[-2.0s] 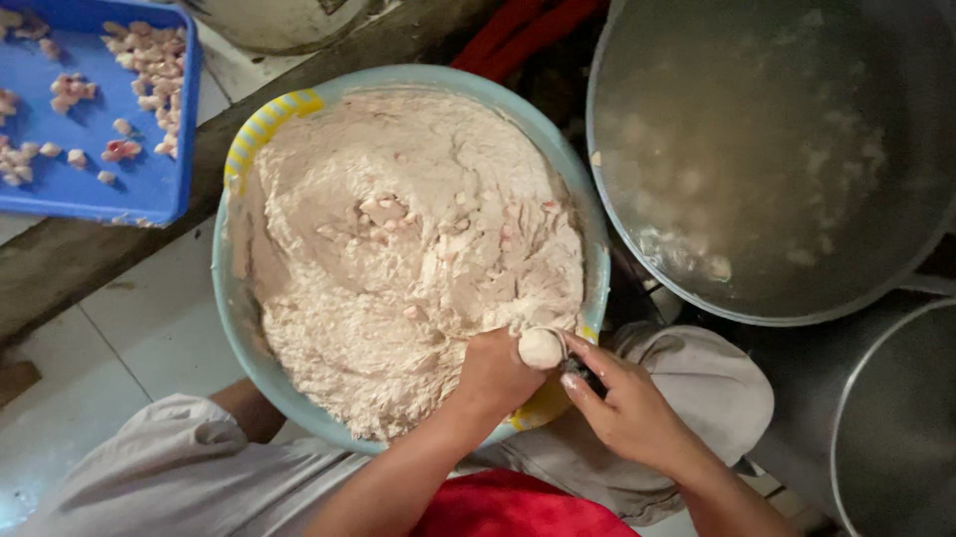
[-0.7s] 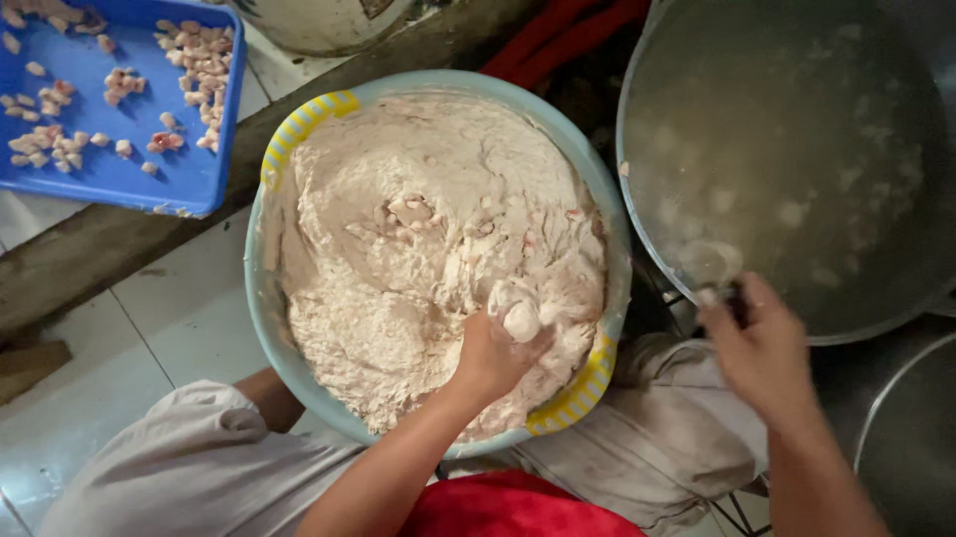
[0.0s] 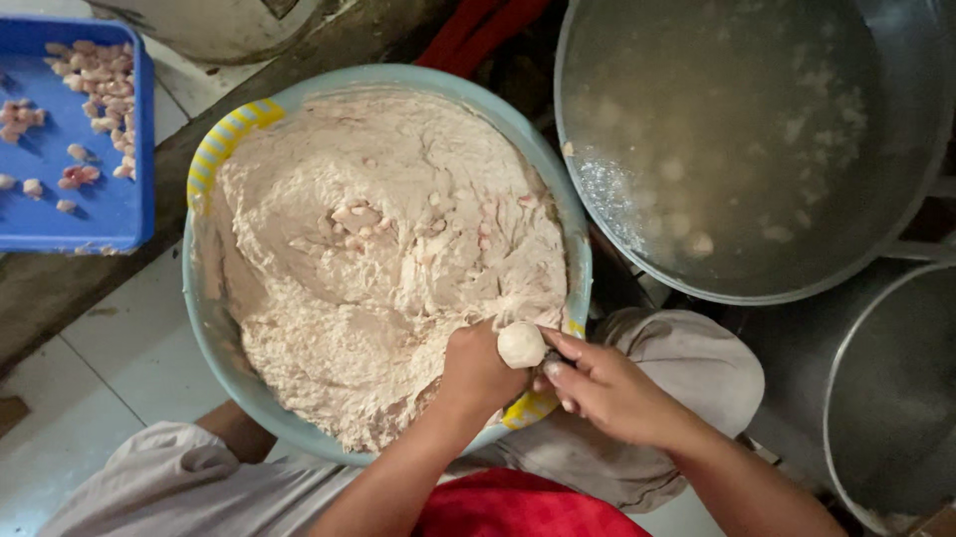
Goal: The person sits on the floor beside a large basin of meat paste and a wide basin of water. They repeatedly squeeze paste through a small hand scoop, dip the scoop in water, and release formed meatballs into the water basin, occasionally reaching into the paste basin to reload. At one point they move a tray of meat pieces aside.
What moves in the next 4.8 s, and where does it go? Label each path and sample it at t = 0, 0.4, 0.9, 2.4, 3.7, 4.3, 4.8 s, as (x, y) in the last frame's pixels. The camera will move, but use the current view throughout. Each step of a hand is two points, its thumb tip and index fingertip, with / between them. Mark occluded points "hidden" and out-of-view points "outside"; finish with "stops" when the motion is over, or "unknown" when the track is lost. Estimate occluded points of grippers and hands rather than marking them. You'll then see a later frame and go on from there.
small metal scoop with black handle: (547, 357) (681, 217) (761, 193) (779, 185) (694, 184) (578, 296) (592, 287)
pale meatball: (520, 345) (676, 193) hidden hidden hidden hidden hidden
pale meatball: hidden hidden hidden hidden hidden (533, 301) (575, 273)
left hand: (538, 353)/(524, 333) (502, 327)/(477, 320) (513, 289)/(501, 284) (531, 273)/(496, 262) (520, 309)/(487, 290) (553, 301)/(543, 283) (537, 313)/(519, 298)
right hand: (550, 367)/(530, 327) (674, 223)/(664, 211) (727, 205)/(745, 177) (750, 179)/(779, 152) (687, 185)/(669, 173) (596, 317)/(586, 270) (601, 294)/(585, 269)

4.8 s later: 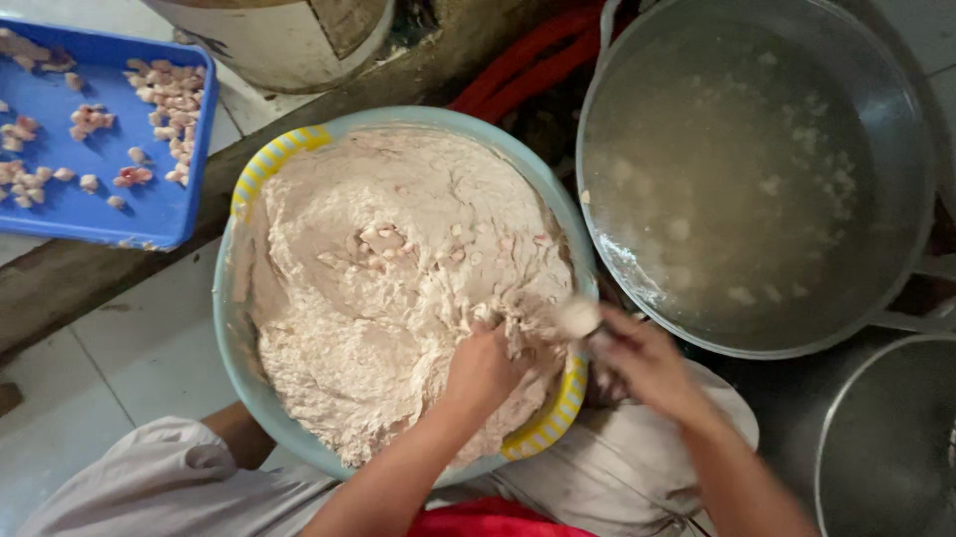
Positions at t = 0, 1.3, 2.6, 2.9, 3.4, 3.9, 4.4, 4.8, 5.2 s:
small metal scoop with black handle: (592, 331) (562, 334) (593, 304) (557, 326) (655, 224) (671, 241) (561, 318) (706, 222) (725, 232)
pale meatball: hidden hidden (529, 303) (539, 314) (648, 205) hidden hidden hidden hidden
pale meatball: hidden hidden hidden hidden hidden hidden (543, 307) (695, 204) hidden
left hand: (538, 351)/(522, 334) (551, 345)/(539, 327) (553, 303)/(544, 286) (544, 322)/(534, 306) (498, 280)/(458, 281) (538, 297)/(520, 297) (546, 320)/(532, 295) (517, 292)/(477, 302) (528, 277)/(490, 287)
right hand: (600, 338)/(586, 313) (571, 360)/(562, 317) (607, 324)/(602, 296) (571, 345)/(558, 311) (651, 223)/(645, 199) (655, 252)/(667, 231) (571, 334)/(558, 297) (688, 226)/(704, 179) (706, 234)/(730, 195)

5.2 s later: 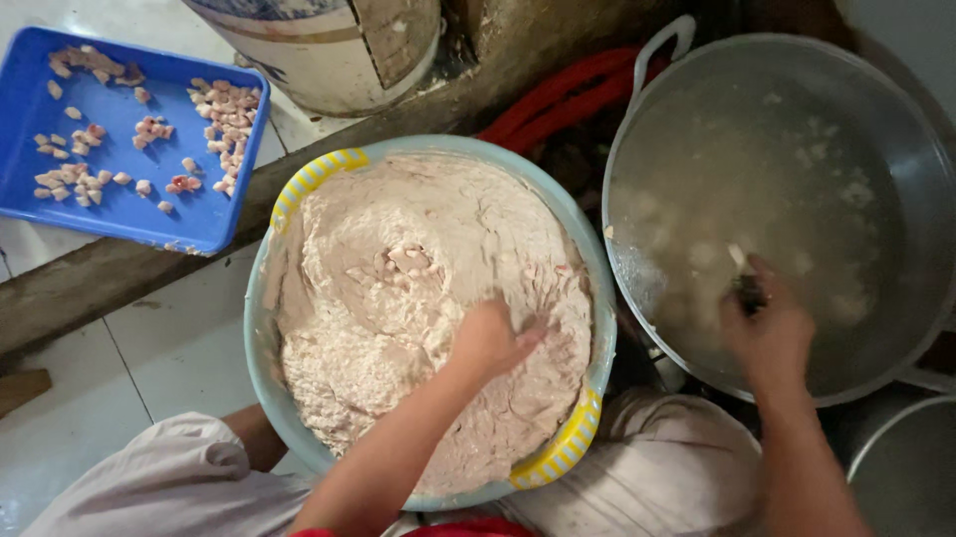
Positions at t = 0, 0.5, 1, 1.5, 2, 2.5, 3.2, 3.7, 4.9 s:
small metal scoop with black handle: (744, 279) (581, 340) (599, 320) (697, 217) (591, 320) (566, 354) (687, 263) (602, 326) (741, 310)
pale meatball: hidden (537, 339) (585, 306) (686, 201) hidden hidden hidden hidden hidden
left hand: (543, 307)/(505, 315) (556, 344)/(554, 327) (540, 354)/(529, 331) (541, 289)/(507, 270) (557, 333)/(546, 313) (550, 363)/(527, 335) (564, 320)/(530, 309) (571, 329)/(560, 310) (588, 325)/(567, 332)
right hand: (724, 280)/(750, 242) (593, 359)/(588, 325) (604, 321)/(591, 298) (689, 212)/(696, 175) (603, 339)/(591, 320) (576, 361)/(561, 327) (670, 263)/(683, 236) (611, 348)/(603, 319) (733, 326)/(748, 300)

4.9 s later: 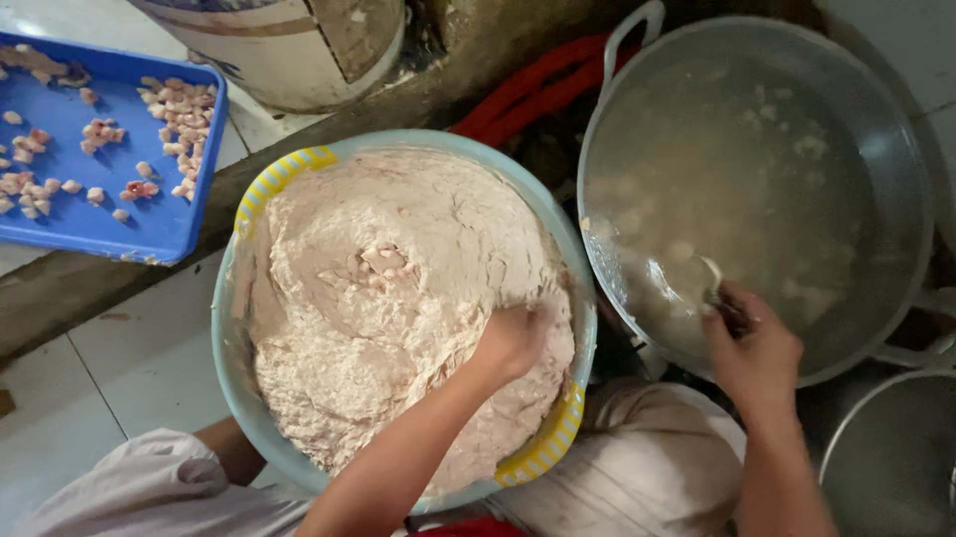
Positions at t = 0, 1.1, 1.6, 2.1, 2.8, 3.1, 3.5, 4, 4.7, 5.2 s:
small metal scoop with black handle: (717, 294) (590, 346) (751, 266) (718, 275) (545, 374) (549, 379) (609, 325) (700, 313) (556, 371) (728, 273)
pale meatball: hidden hidden hidden (502, 337) (520, 363) (529, 360) hidden hidden hidden hidden
pale meatball: hidden hidden hidden hidden hidden hidden hidden (520, 348) (538, 359) (722, 253)
left hand: (567, 316)/(547, 324) (551, 361)/(521, 336) (422, 290)/(403, 287) (520, 345)/(508, 326) (534, 371)/(531, 350) (519, 375)/(496, 339) (517, 400)/(499, 372) (544, 355)/(533, 354) (559, 372)/(538, 355) (486, 335)/(462, 345)
right hand: (709, 310)/(724, 284) (607, 357)/(589, 335) (736, 259)/(753, 243) (700, 291)/(719, 275) (557, 395)/(547, 346) (562, 383)/(540, 354) (606, 339)/(611, 309) (692, 323)/(704, 304) (569, 394)/(561, 342) (711, 278)/(711, 267)

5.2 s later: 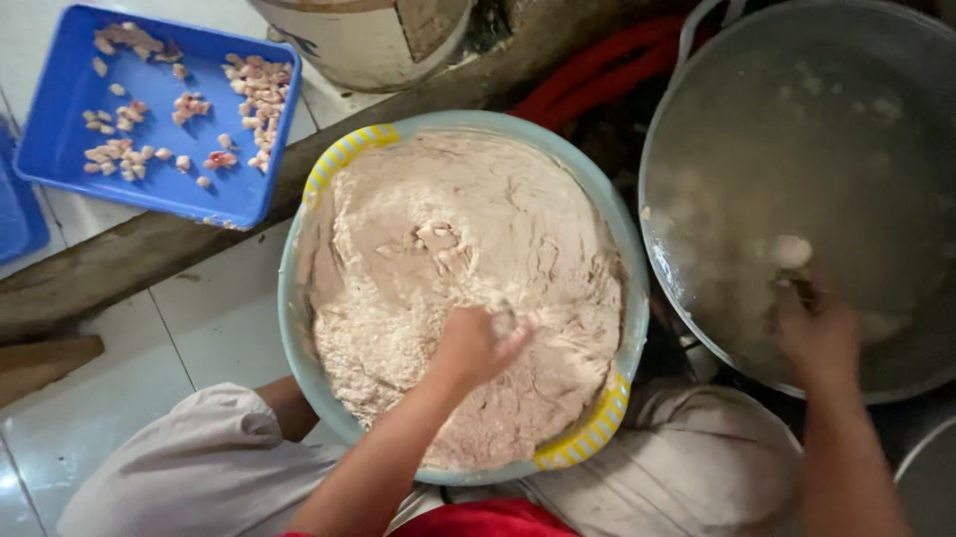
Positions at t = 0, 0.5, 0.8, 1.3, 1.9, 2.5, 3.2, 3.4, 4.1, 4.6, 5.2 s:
small metal scoop with black handle: (796, 274) (782, 284) (698, 305) (586, 361) (736, 312) (724, 317) (628, 327) (758, 235) (708, 283) (596, 348) (752, 237)
pale meatball: hidden hidden hidden hidden hidden hidden (617, 313) (752, 213) hidden hidden hidden
pale meatball: hidden hidden hidden hidden hidden hidden hidden hidden (549, 319) (563, 342) (745, 216)
left hand: (532, 318)/(507, 327) (559, 325)/(541, 328) (566, 320)/(561, 322) (573, 362)/(561, 344) (586, 381)/(567, 357) (593, 335)/(586, 327) (577, 359)/(570, 338) (521, 317)/(496, 333) (570, 323)/(559, 314) (582, 349)/(572, 327) (432, 303)/(403, 324)
right hand: (776, 278)/(776, 267) (767, 300)/(789, 266) (695, 329)/(710, 293) (597, 385)/(589, 338) (729, 315)/(746, 311) (713, 343)/(721, 317) (638, 337)/(624, 316) (741, 239)/(749, 221) (702, 307)/(720, 281) (610, 377)/(609, 323) (737, 251)/(733, 235)

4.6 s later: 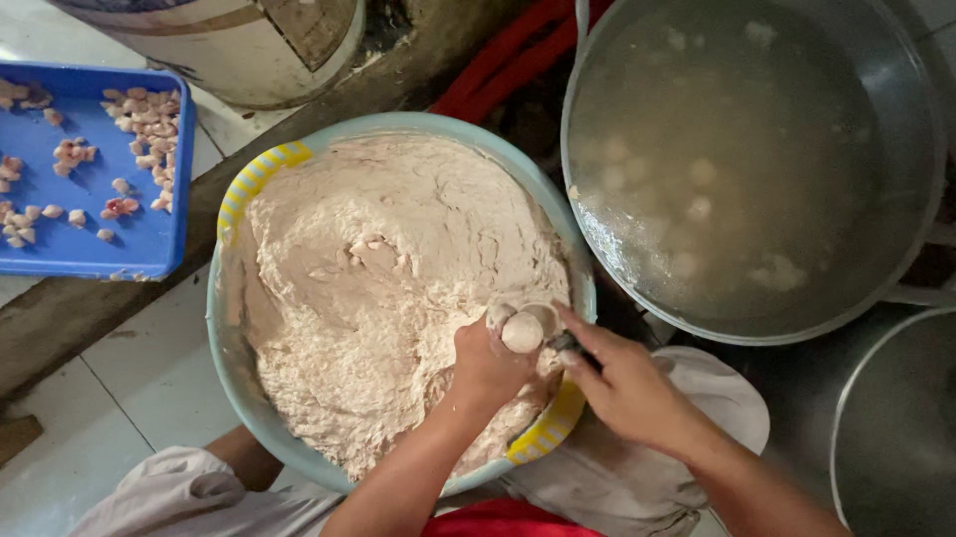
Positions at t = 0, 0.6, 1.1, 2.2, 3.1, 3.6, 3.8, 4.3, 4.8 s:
small metal scoop with black handle: (553, 334) (686, 196) (772, 185) (549, 345) (748, 226) (571, 318) (554, 341) (713, 221) (675, 242)
pale meatball: (521, 333) (677, 177) (768, 163) hidden hidden hidden hidden hidden hidden
pale meatball: hidden hidden hidden hidden hidden (523, 320) (536, 329) (701, 206) hidden
left hand: (541, 336)/(528, 316) (384, 316)/(358, 343) (453, 265)/(425, 272) (550, 346)/(533, 327) (507, 296)/(496, 308) (546, 322)/(529, 308) (551, 341)/(533, 325) (429, 278)/(409, 291) (513, 302)/(496, 306)
right hand: (571, 361)/(561, 307) (675, 213)/(669, 197) (743, 189)/(763, 190) (563, 362)/(553, 308) (729, 238)/(750, 212) (586, 342)/(578, 301) (565, 358)/(554, 310) (695, 229)/(713, 200) (669, 265)/(683, 242)

